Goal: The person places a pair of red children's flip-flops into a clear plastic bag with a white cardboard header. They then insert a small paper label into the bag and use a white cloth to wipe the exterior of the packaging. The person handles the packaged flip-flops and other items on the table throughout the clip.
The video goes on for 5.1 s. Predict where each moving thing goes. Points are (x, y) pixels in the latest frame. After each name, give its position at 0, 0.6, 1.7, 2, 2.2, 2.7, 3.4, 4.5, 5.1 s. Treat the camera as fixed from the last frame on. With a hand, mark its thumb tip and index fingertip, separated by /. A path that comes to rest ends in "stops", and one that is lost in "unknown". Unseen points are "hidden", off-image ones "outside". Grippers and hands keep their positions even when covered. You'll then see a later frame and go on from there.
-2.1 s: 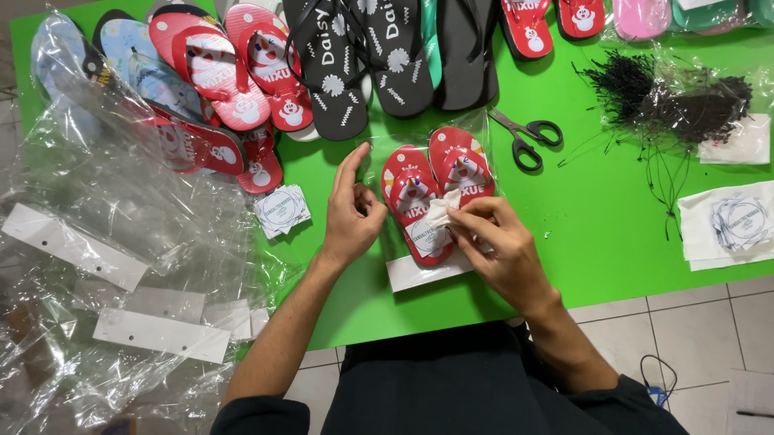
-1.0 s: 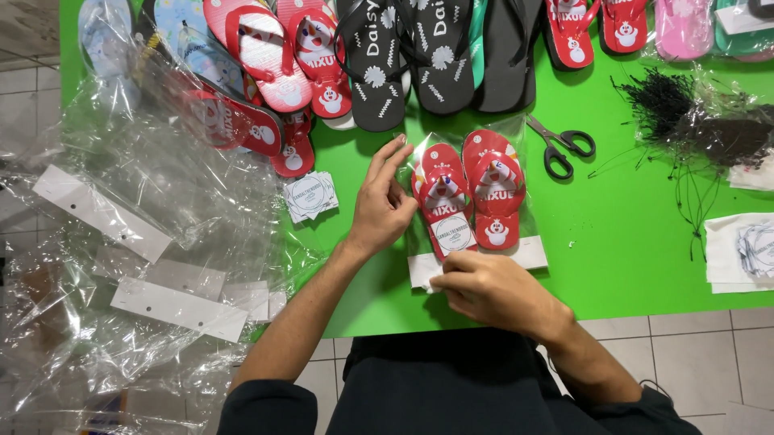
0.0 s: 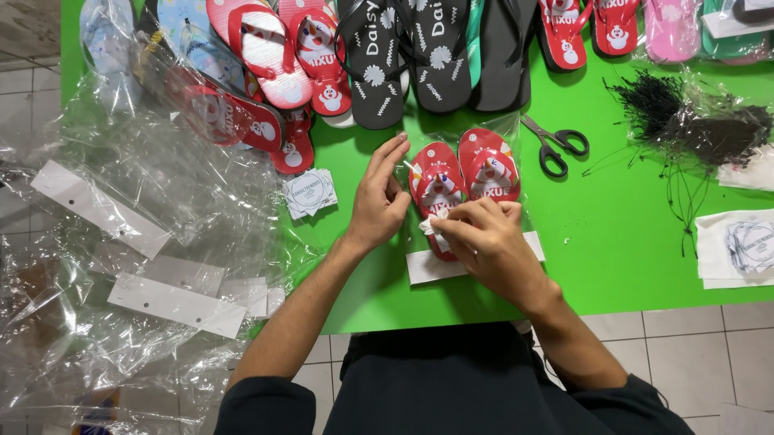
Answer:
small crumpled white cloth: (431, 227) (434, 276) (464, 223) (472, 283) (499, 225) (510, 252) (485, 256) (507, 248) (477, 283)
right hand: (447, 231)/(435, 225) (455, 277)/(441, 280) (478, 233)/(467, 230) (491, 280)/(474, 288) (519, 234)/(503, 232) (531, 254)/(518, 262) (502, 262)/(491, 266) (524, 257)/(511, 258) (493, 282)/(487, 292)

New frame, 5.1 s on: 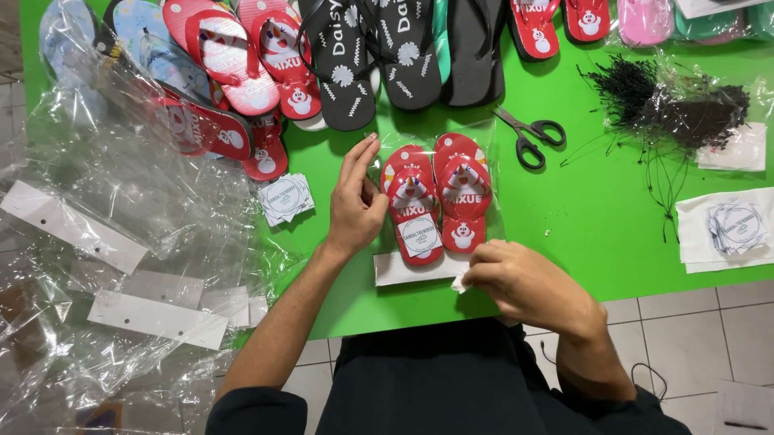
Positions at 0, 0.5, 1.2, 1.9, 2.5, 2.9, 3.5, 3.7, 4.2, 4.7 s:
small crumpled white cloth: (461, 282) (404, 247) (468, 227) (469, 168) (485, 130) (419, 143) (375, 150) (375, 136) (373, 168) (383, 155)
left hand: (376, 199)/(379, 143) (375, 200)/(378, 143) (375, 199)/(376, 144) (375, 198)/(381, 143) (378, 202)/(377, 145) (377, 201)/(371, 142) (377, 203)/(368, 137) (377, 204)/(363, 134) (377, 205)/(343, 130) (375, 203)/(364, 157)
right hand: (476, 280)/(471, 290) (413, 253)/(410, 259) (485, 231)/(474, 236) (481, 177)/(470, 170) (496, 139)/(488, 132) (435, 147)/(425, 145) (386, 155)/(384, 154) (394, 136)/(388, 135) (382, 167)/(376, 168) (395, 152)/(392, 154)

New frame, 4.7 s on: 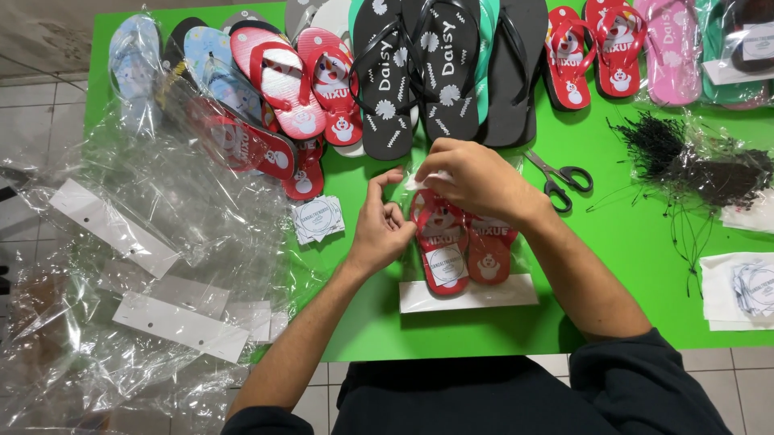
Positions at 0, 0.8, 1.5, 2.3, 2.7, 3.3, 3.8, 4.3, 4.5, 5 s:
red flip-flops in clear bag with white header: (466, 234) (471, 241) (468, 239) (465, 243) (466, 242) (463, 240) (473, 237) (470, 240) (472, 237) (489, 233)
small crumpled white cloth: (417, 181) (429, 186) (462, 181) (513, 176) (506, 194) (511, 198) (540, 157) (545, 157) (545, 155) (551, 151)
left hand: (403, 226)/(397, 182) (408, 230)/(412, 177) (406, 231)/(408, 175) (404, 231)/(404, 176) (405, 229)/(406, 174) (401, 229)/(408, 172) (410, 229)/(422, 184) (486, 314)/(481, 315) (486, 300)/(483, 308) (511, 293)/(509, 294)
right hand: (429, 180)/(426, 181) (441, 190)/(442, 190) (476, 184)/(469, 182) (525, 178)/(519, 177) (519, 203)/(514, 196) (519, 212)/(518, 206) (546, 170)/(545, 166) (556, 172)/(554, 165) (554, 171)/(552, 164) (559, 166)/(558, 163)

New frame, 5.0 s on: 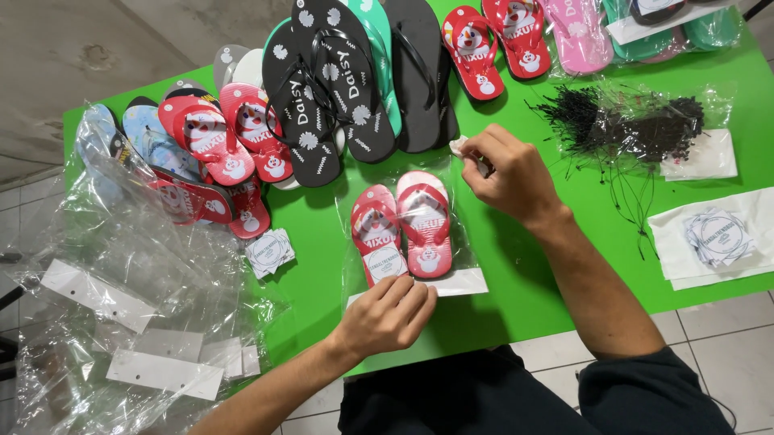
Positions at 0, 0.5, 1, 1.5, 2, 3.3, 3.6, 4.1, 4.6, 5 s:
red flip-flops in clear bag with white header: (404, 236) (414, 215) (382, 239) (382, 200) (365, 205) (232, 226) (240, 224) (250, 225) (262, 223) (263, 223)
small crumpled white cloth: (458, 146) (489, 125) (483, 130) (431, 166) (395, 158) (345, 260) (405, 183) (357, 266) (474, 187) (370, 277)
left hand: (427, 288)/(429, 290) (363, 242)/(366, 241) (318, 245)/(318, 243) (349, 211)/(347, 202) (315, 199)/(314, 198) (188, 305)/(187, 324) (204, 299)/(200, 320) (219, 292)/(217, 313) (234, 293)/(227, 314) (233, 296)/(226, 318)
right hand: (470, 158)/(466, 156) (495, 125)/(495, 120) (487, 126)/(489, 122) (438, 162)/(446, 142) (404, 164)/(394, 151) (356, 272)/(338, 263) (399, 201)/(392, 180) (360, 281)/(345, 267) (464, 203)/(461, 179) (377, 291)/(356, 280)

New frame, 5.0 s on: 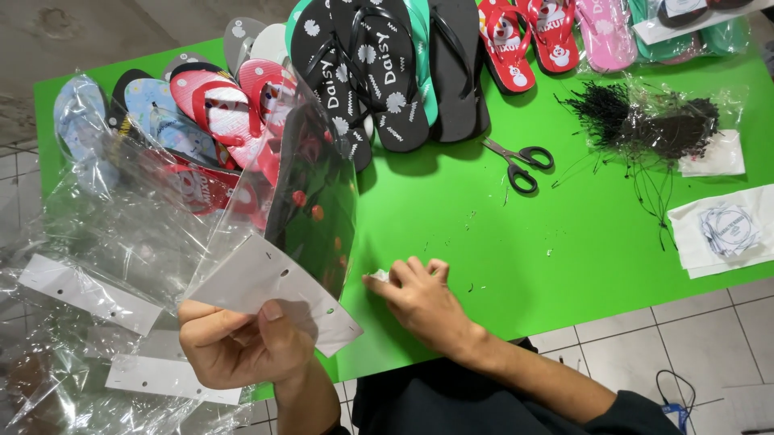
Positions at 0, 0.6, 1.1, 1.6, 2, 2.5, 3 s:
red flip-flops in clear bag with white header: (290, 224) (294, 225) (299, 223) (303, 218) (309, 222) stops
small crumpled white cloth: (380, 277) (516, 207) (420, 262) (433, 282) (475, 256) (402, 286) (503, 214)
left hand: (267, 306)/(251, 329) (269, 304)/(254, 328) (273, 301)/(254, 328) (283, 293)/(264, 310) stops
right hand: (387, 291)/(365, 280) (519, 215)/(516, 192) (419, 283)/(408, 264) (441, 307)/(423, 284) (478, 279)/(464, 254) (410, 299)/(392, 294) (506, 227)/(502, 205)

